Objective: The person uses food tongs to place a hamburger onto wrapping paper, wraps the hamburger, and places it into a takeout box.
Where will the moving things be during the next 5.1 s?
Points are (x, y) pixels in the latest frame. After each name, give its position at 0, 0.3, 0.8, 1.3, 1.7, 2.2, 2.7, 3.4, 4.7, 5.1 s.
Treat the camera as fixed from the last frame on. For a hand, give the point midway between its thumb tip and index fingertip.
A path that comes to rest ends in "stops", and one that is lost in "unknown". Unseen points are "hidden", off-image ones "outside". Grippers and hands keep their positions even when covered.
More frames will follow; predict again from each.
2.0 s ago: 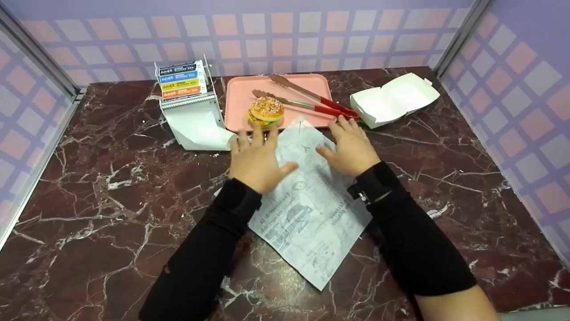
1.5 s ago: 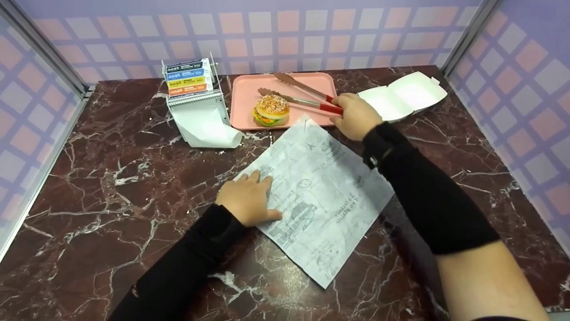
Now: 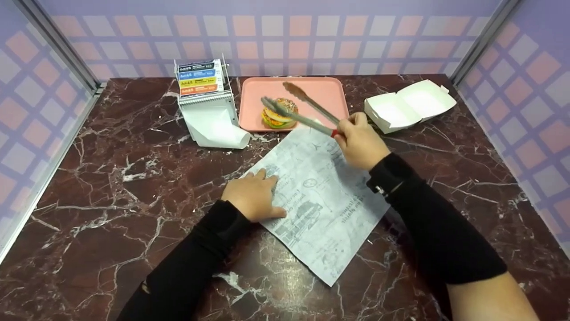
red-handled metal tongs: (328, 124) (327, 131) (326, 132) (323, 136) (323, 136) (323, 139) (321, 137) (366, 163) (362, 134) (351, 112)
sesame hamburger: (280, 114) (280, 114) (280, 114) (280, 114) (280, 114) (280, 114) (280, 112) (313, 145) (317, 164) (317, 164)
printed wrapping paper: (313, 198) (313, 198) (313, 198) (313, 198) (313, 198) (313, 198) (313, 198) (309, 180) stops
right hand: (334, 134) (331, 140) (330, 140) (325, 144) (322, 144) (319, 150) (319, 144) (371, 177) (365, 150) (353, 120)

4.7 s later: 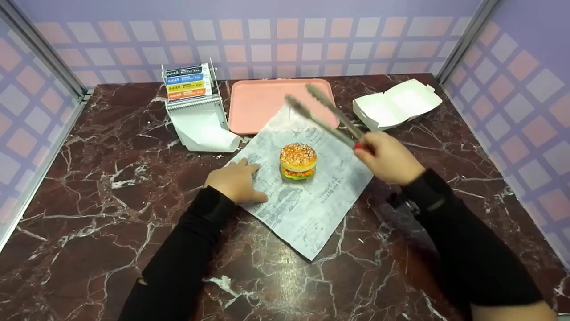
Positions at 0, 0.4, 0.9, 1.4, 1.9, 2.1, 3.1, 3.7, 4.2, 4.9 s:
red-handled metal tongs: (349, 135) (339, 111) (332, 113) stops
printed wrapping paper: (298, 182) (298, 182) (298, 182) (298, 182) (300, 188) (302, 194) (303, 196) (303, 194) (302, 191) (302, 197)
right hand: (353, 150) (342, 121) (335, 118) (334, 119) (323, 123) (318, 130) (306, 124) (310, 127) (311, 132) (313, 150)

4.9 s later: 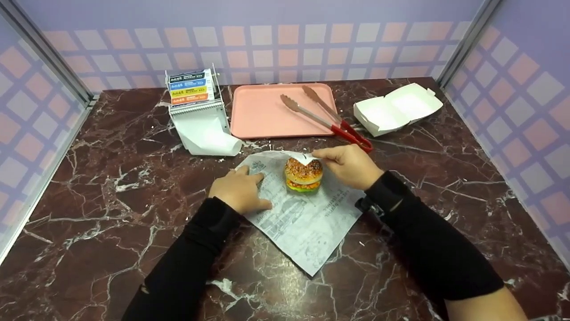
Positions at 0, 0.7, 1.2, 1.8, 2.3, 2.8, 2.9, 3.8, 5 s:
left hand: (265, 186) (278, 155) (302, 176) (306, 181) (305, 187) unknown
right hand: (313, 154) (315, 165) (316, 164) (316, 177) (314, 179) (313, 182) (310, 193) (304, 240) (309, 194)

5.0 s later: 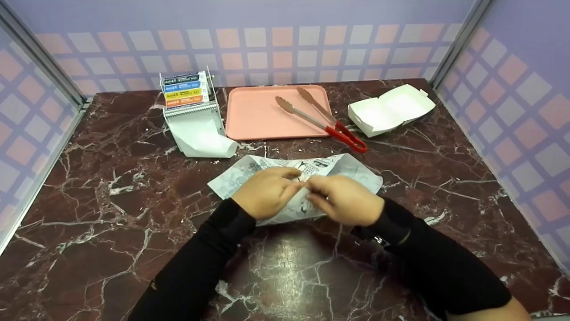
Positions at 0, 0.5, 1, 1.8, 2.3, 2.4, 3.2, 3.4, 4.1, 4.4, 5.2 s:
printed wrapping paper: (298, 191) (300, 184) (304, 179) (303, 176) (299, 177) (298, 177) (293, 177) (291, 177) (286, 179) (287, 180) (299, 181)
left hand: (300, 181) (295, 198) (288, 193) (287, 165) (290, 162) (293, 160) (274, 168) (271, 168) (267, 170) (268, 170) (299, 175)
right hand: (304, 194) (310, 172) (323, 173) (316, 155) (304, 170) (302, 173) (298, 171) (297, 172) (288, 174) (290, 180) (294, 178)

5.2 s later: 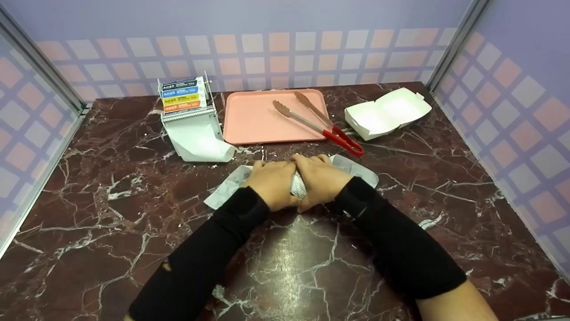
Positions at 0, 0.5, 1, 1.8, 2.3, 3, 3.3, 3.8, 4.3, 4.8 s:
printed wrapping paper: (297, 185) (303, 184) (305, 183) (304, 183) (296, 185) (291, 185) (288, 185) (283, 185) (279, 187) (277, 188)
left hand: (296, 179) (299, 181) (304, 180) (300, 184) (295, 182) (288, 185) (286, 184) (270, 186) (241, 202) (227, 192)
right hand: (291, 182) (323, 163) (331, 159) (325, 155) (295, 178) (292, 181) (287, 180) stops

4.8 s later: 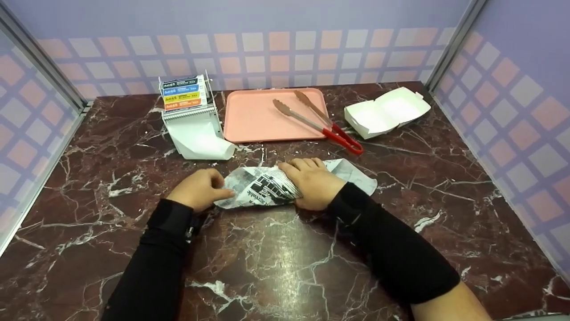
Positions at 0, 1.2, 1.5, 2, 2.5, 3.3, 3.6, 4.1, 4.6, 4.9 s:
left hand: (227, 189) (217, 192) (214, 185) (219, 176) (227, 170) (231, 149) (242, 148) (255, 146) (262, 149) (269, 152)
right hand: (285, 180) (286, 179) (286, 179) (276, 180) (276, 171) (275, 171) (274, 172) (274, 173) (277, 173) (285, 177)

